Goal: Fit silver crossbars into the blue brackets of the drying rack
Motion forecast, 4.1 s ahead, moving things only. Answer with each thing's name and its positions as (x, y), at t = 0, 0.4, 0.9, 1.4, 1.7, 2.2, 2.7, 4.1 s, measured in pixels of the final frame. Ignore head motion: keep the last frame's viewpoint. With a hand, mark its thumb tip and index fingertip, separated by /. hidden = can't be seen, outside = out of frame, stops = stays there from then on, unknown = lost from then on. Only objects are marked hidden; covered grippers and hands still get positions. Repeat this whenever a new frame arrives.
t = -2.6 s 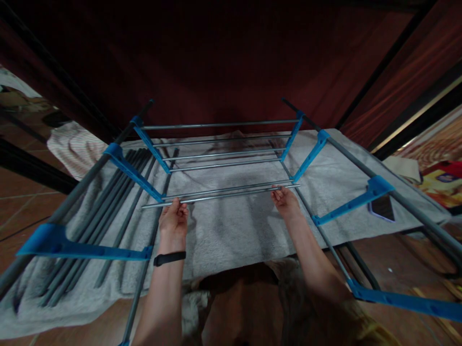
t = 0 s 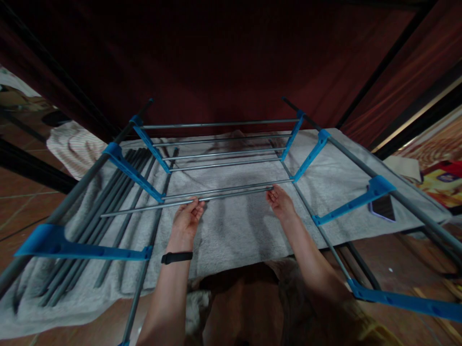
silver-gray metal crossbar: (193, 201) (190, 202) (187, 202) (185, 202) (182, 203) (181, 203) (186, 204) (215, 198)
left hand: (198, 203)/(196, 199) (200, 203)/(198, 200) (202, 203)/(201, 200) (204, 201)/(200, 201) (203, 201)/(198, 203) (203, 199)/(201, 203) (206, 199)/(206, 201) (177, 202)/(185, 200)
right hand: (274, 187)/(275, 188) (272, 187)/(274, 189) (269, 188)/(270, 191) (268, 187)/(269, 191) (265, 189)/(265, 190) (264, 189)/(264, 190) (260, 190)/(262, 191) (273, 186)/(275, 188)

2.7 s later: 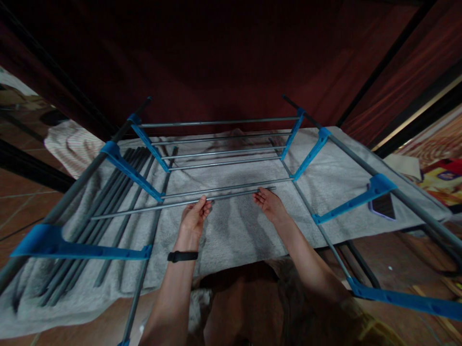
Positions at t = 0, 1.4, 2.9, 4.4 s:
silver-gray metal crossbar: (185, 203) (215, 197) (230, 195) (238, 194)
left hand: (206, 198)/(206, 201) (177, 202)/(184, 199) (189, 200)/(195, 200) (174, 205)/(185, 201)
right hand: (259, 189)/(261, 190) (273, 185)/(274, 186) (265, 188)/(267, 189) (260, 190)/(263, 191)

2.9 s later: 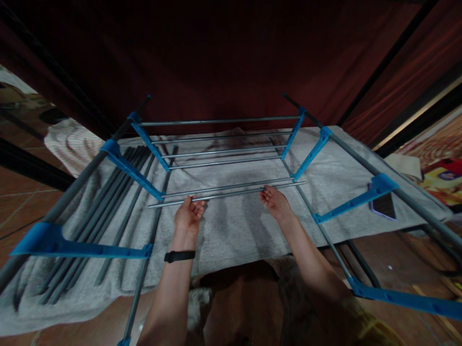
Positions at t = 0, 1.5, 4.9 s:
silver-gray metal crossbar: (230, 194) (238, 193) (226, 204)
left hand: (189, 199)/(195, 198) (174, 203)/(185, 199) (213, 204)/(215, 205)

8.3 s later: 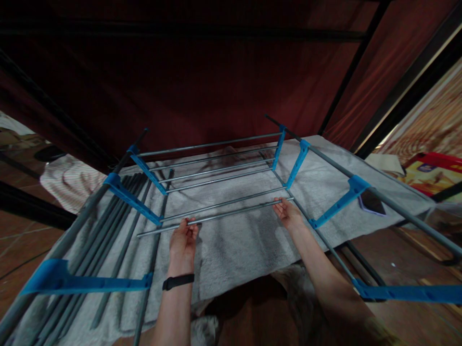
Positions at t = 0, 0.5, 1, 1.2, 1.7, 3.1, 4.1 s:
silver-gray metal crossbar: (220, 216) (219, 215) (221, 216) (223, 215) (228, 214) (234, 213) (236, 212)
left hand: (187, 222)/(188, 221) (196, 221)/(196, 220) (194, 220)/(195, 220) (186, 221)/(190, 221) (175, 227)/(175, 225) (169, 232)/(158, 232) (173, 226)/(172, 226)

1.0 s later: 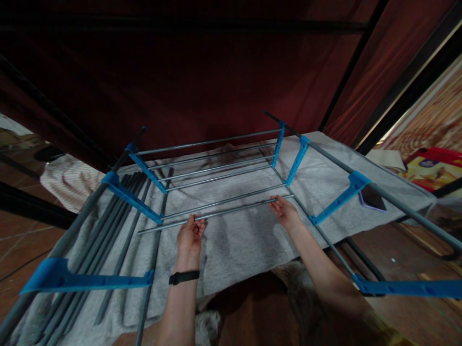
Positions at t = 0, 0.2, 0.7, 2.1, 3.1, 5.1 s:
silver-gray metal crossbar: (221, 213) (223, 213) (228, 212) (234, 211) (235, 210) (246, 188)
left hand: (194, 218)/(195, 218) (187, 220)/(190, 219) (176, 225)/(175, 223) (170, 230)/(158, 230) (173, 224)/(173, 224) (181, 227)/(177, 227)
right hand: (277, 198)/(279, 197) (279, 197)/(280, 197) (283, 197)/(284, 196) (275, 198)/(278, 197) (274, 198)/(277, 198) (268, 175)/(270, 172)

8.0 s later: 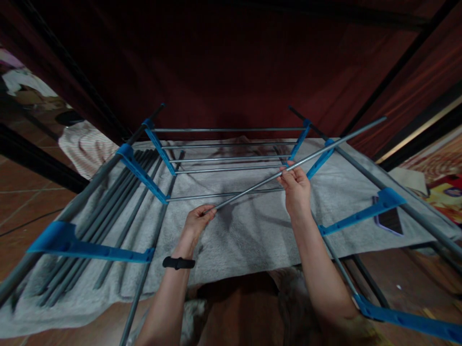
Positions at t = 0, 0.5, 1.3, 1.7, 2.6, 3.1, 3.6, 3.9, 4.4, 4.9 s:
silver-gray metal crossbar: (290, 167) (286, 170) (295, 159) (291, 146) (288, 128) (279, 124) (273, 123) (264, 120) (251, 111) (229, 103)
left hand: (218, 211)/(214, 209) (220, 216)/(217, 214) (222, 219)/(223, 216) (226, 217)/(228, 215) (228, 219)/(230, 214) (228, 218)/(230, 216) (230, 220)/(231, 219) (230, 218)/(231, 211) (227, 209)/(227, 204) (224, 200)/(224, 194)
right hand: (284, 171)/(289, 165) (276, 173)/(282, 166) (270, 174)/(276, 166) (252, 185)/(256, 173) (241, 194)/(242, 183) (235, 199)/(235, 188) (233, 205)/(231, 193) (235, 205)/(232, 192) (242, 205)/(238, 190) (250, 202)/(246, 189)

